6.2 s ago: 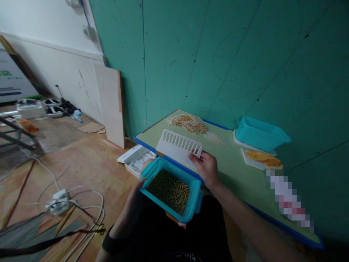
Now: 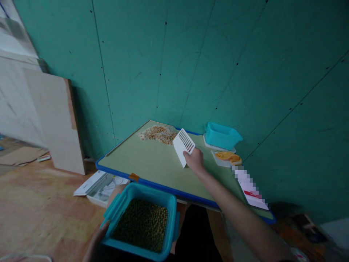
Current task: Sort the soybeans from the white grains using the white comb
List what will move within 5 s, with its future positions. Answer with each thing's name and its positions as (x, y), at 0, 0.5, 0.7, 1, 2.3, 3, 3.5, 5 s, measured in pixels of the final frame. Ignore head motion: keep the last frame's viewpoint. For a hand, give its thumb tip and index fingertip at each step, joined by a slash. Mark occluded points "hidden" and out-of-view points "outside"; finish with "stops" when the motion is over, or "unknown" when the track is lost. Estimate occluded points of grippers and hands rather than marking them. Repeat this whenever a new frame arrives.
white slotted plastic comb: (184, 146) (180, 141) (177, 140) (174, 139) (159, 133) (158, 135) (153, 134) (146, 135)
teal container of beans: hidden hidden (141, 213) hidden (133, 207) stops
right hand: (185, 152)/(183, 153) (181, 145)/(181, 144) (180, 144)/(180, 144) (178, 143)/(179, 145) (164, 136)/(166, 138) (163, 136)/(165, 138) (157, 136)/(160, 136) (151, 136)/(154, 135)

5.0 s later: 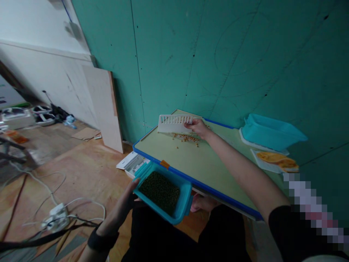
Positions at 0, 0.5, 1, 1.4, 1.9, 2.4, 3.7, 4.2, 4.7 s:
white slotted plastic comb: (175, 124) (174, 129) (175, 132) (198, 132) (208, 140) (203, 148) (220, 143) (259, 211) (224, 144)
teal container of beans: (162, 192) (161, 190) (164, 191) (170, 194) (173, 191) (175, 192) (174, 194) (194, 214) (173, 194)
left hand: (138, 179)/(144, 176) (135, 177)/(137, 174) (138, 175)/(143, 172) (145, 175)/(154, 175) (150, 176)/(155, 175) (151, 176)/(157, 174) (148, 178)/(156, 176) (170, 177)/(169, 171) (149, 178)/(152, 179)
right hand: (180, 125)/(183, 124) (180, 131)/(182, 130) (182, 135)/(183, 133) (203, 137)/(204, 135) (214, 146)/(215, 144) (211, 154)/(210, 154) (229, 148)/(228, 149) (271, 238)/(265, 240) (233, 153)/(231, 156)

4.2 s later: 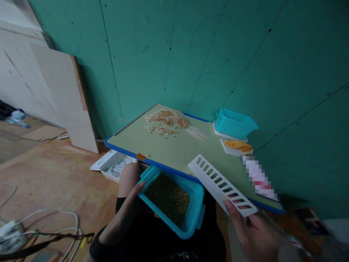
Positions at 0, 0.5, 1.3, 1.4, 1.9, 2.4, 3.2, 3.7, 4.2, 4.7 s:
white slotted plastic comb: (220, 186) (196, 135) (195, 133) (193, 135) (185, 137) (179, 133) (165, 156) (167, 126) (162, 124) (159, 126)
teal container of beans: (171, 200) (151, 186) (146, 183) stops
left hand: (148, 170)/(147, 164) (124, 173)/(129, 174) (119, 172)/(129, 169) stops
right hand: (226, 204)/(223, 207) (203, 141)/(202, 145) (201, 139)/(200, 141) (201, 140)/(200, 143) (191, 143)/(191, 145) (185, 139)/(185, 143) (174, 161)/(173, 161) (172, 132)/(173, 133) (168, 128)/(168, 129) (164, 129)/(166, 130)

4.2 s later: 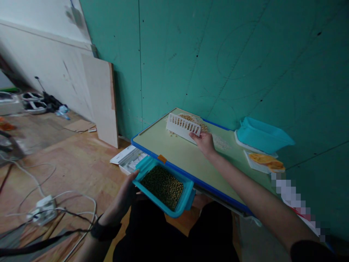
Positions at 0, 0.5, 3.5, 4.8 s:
white slotted plastic comb: (183, 128) (180, 130) (201, 135) (206, 143)
teal container of beans: (164, 186) (164, 186) (167, 193) (168, 193)
left hand: (140, 169)/(148, 168) (139, 169)/(148, 170) (142, 174)/(151, 172) (145, 180)/(149, 174)
right hand: (188, 133)/(189, 134) (185, 134)/(186, 135) (208, 140)/(208, 142) (214, 149)/(214, 149)

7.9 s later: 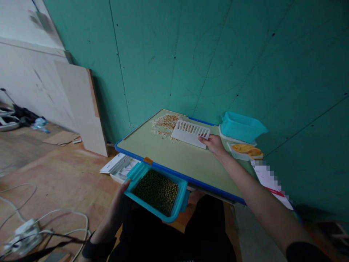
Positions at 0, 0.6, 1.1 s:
left hand: (131, 180)/(136, 177) (129, 183)/(137, 176) (125, 179)/(131, 171)

